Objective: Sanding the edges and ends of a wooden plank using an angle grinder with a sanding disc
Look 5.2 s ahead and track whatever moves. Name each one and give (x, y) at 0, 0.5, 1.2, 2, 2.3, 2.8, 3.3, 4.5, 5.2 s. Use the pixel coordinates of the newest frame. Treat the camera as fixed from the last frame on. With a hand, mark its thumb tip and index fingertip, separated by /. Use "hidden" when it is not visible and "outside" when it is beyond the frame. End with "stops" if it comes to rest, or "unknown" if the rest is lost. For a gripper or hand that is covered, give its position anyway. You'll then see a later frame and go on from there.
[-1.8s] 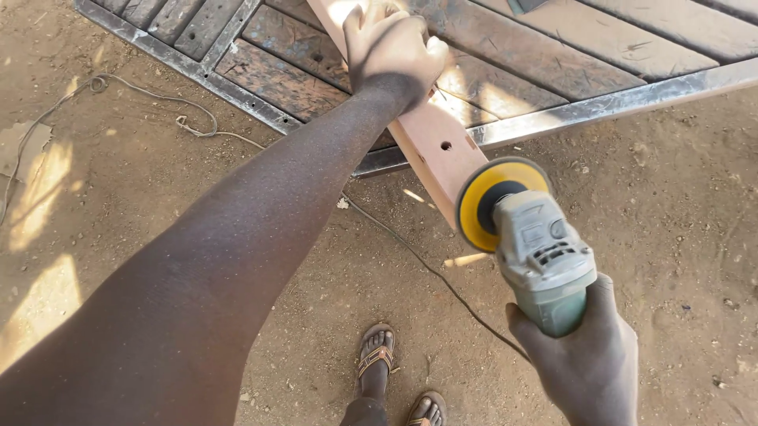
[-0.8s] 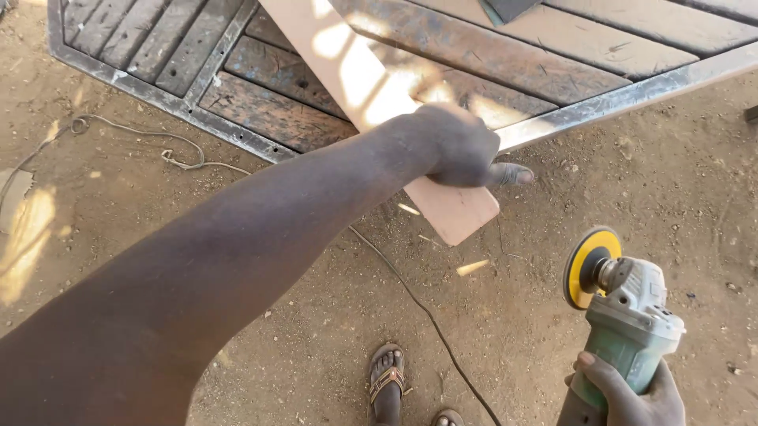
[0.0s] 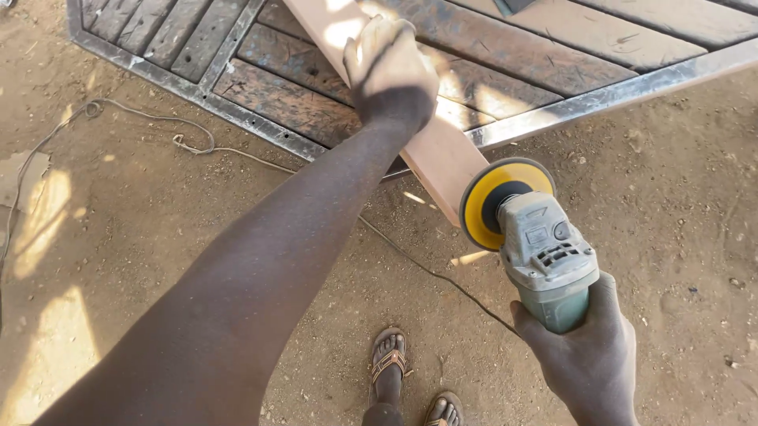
long pale wooden plank: (385, 95) (392, 90) (392, 103) (394, 103) (394, 102) (393, 98) (390, 93) (398, 99) outside
green angle grinder with yellow sanding disc: (545, 260) (602, 251) (572, 250) (563, 253) (594, 240) (564, 251) (563, 259) (551, 334) (464, 276)
left hand: (417, 54)/(413, 40) (421, 61)/(417, 56) (424, 59)/(415, 54) (424, 58)/(418, 54) (424, 62)/(416, 57) (430, 61)/(417, 52) (430, 59)/(417, 57) (433, 64)/(423, 62) outside
right hand: (516, 307)/(569, 306) (564, 283)/(606, 284) (539, 288)/(587, 284) (537, 300)/(591, 288) (559, 279)/(607, 273) (539, 295)/(592, 293) (531, 297)/(582, 289) (516, 347)/(536, 345) (375, 284)/(450, 310)

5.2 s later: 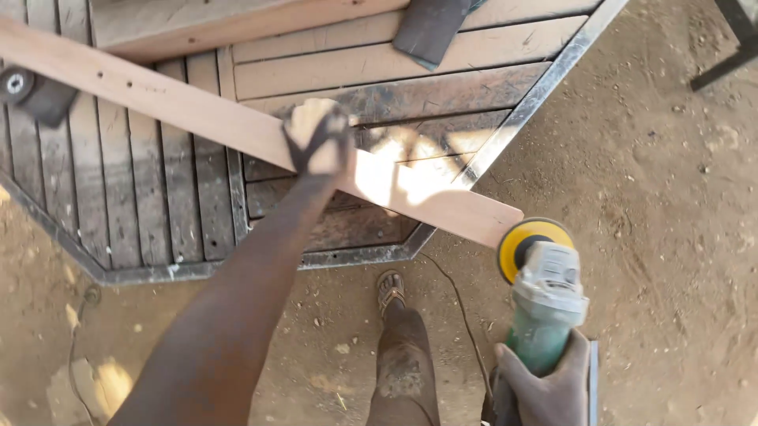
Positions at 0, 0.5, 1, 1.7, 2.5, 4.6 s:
long pale wooden plank: (246, 130) (249, 124) (251, 126) (236, 120) (227, 117) (131, 156)
green angle grinder with yellow sanding disc: (545, 308) (465, 273) (464, 282) (548, 296) (629, 328) (492, 271)
left hand: (337, 105)/(345, 132) (315, 101)/(309, 107) (320, 109)/(312, 109) (320, 114)/(312, 103) (325, 114)/(306, 100) (99, 382)/(52, 329)
right hand: (498, 348)/(548, 331) (421, 306)/(479, 295) (418, 315)/(473, 305) (497, 309)/(550, 317) (583, 330)/(604, 342) (468, 281)/(485, 297)

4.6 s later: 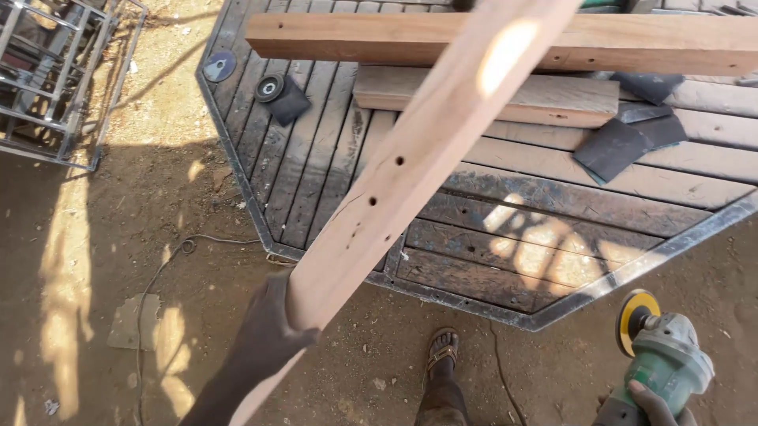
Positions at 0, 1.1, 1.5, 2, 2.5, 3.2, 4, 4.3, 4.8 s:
long pale wooden plank: (397, 183) (486, 249) (564, 305) (578, 323) (608, 343) (611, 345) (620, 350) stops
green angle grinder with yellow sanding disc: (657, 373) outside outside outside outside outside outside outside outside
left hand: (318, 333)/(298, 281) (649, 306)/(609, 307) (670, 316)/(633, 319) (657, 312)/(624, 318) (706, 349)/(665, 355) (696, 361)/(663, 369) stops
right hand: (635, 373)/(638, 391) outside outside outside outside outside outside outside outside

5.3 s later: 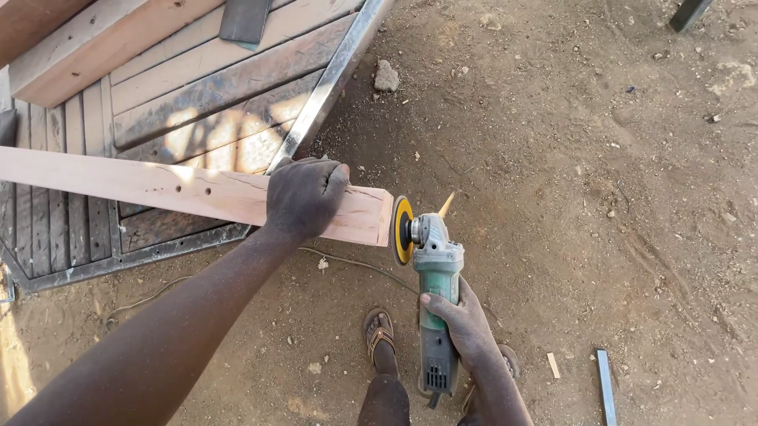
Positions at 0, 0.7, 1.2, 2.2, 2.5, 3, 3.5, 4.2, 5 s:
long pale wooden plank: (192, 191) (183, 190) (187, 192) (193, 191) (185, 192) (186, 194) (168, 198) stops
green angle grinder with yellow sanding disc: (436, 284) (438, 255) (429, 290) (436, 296) (436, 267) (468, 291) (469, 237) (460, 188) (473, 202)
left hand: (341, 167)/(331, 194) (341, 168)/(329, 197) (340, 167)/(326, 195) (339, 167)/(326, 194) (343, 168)/(335, 191) (334, 164)/(324, 187) (257, 159)/(262, 188) stops
right hand: (423, 297)/(430, 289) (424, 271)/(431, 262) (413, 309)/(423, 287) (423, 314)/(430, 302) (416, 285)/(429, 274) (452, 307)/(462, 290) (465, 282)/(483, 240) (452, 225)/(470, 193) (482, 249)/(493, 195)

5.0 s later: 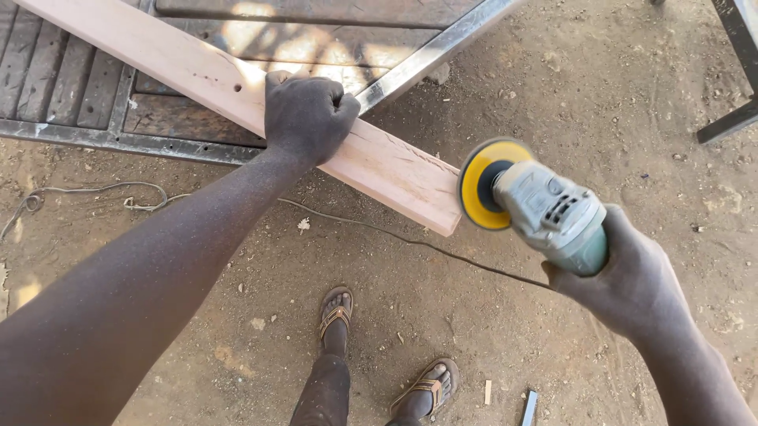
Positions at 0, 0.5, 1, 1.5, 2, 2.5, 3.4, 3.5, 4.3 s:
long pale wooden plank: (231, 89) (232, 85) (232, 86) (243, 92) (236, 74) (238, 75) (235, 72) (232, 68) (229, 67)
green angle grinder with yellow sanding disc: (557, 225) (573, 203) (573, 211) (449, 332) (368, 309) (379, 303) (392, 305) (397, 296) (401, 294)
left hand: (346, 96)/(334, 124) (345, 99)/(330, 125) (345, 95)/(332, 123) (444, 154)/(394, 164) (461, 127)/(419, 116) (465, 128)/(416, 128) (463, 127)/(406, 135) (462, 128)/(405, 134) (467, 124)/(406, 136)
right hand: (551, 273)/(579, 225) (550, 246)/(575, 211) (550, 241)/(588, 236) (435, 332)/(444, 328) (351, 302)/(362, 299) (361, 295)/(375, 299) (369, 294)/(383, 297) (367, 284)/(389, 290) (372, 282)/(388, 290)

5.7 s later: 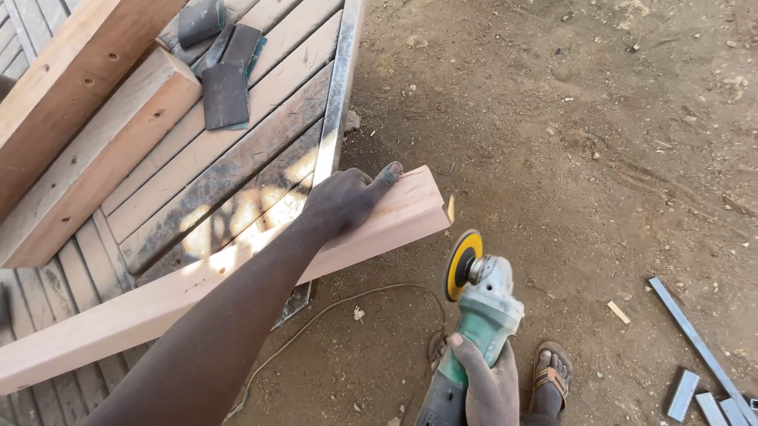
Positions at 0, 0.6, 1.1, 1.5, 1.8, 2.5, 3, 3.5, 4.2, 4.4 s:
long pale wooden plank: (213, 284) (218, 281) (216, 281) (216, 246) (224, 253) (215, 244) (207, 244) (222, 248) stops
green angle grinder with yellow sanding disc: (477, 329) (478, 324) (485, 346) (507, 349) (521, 350) (495, 325) (554, 267) (522, 190) (502, 145) (497, 152)
left hand: (402, 165)/(367, 214) (399, 164)/(360, 211) (396, 156)/(371, 196) (415, 190)/(370, 123) (416, 214)/(390, 189) (354, 155)/(346, 192) (330, 156)/(339, 185) (329, 159)/(333, 185) stops
right hand: (457, 339)/(469, 328) (448, 335)/(461, 329) (468, 359)/(468, 366) unknown

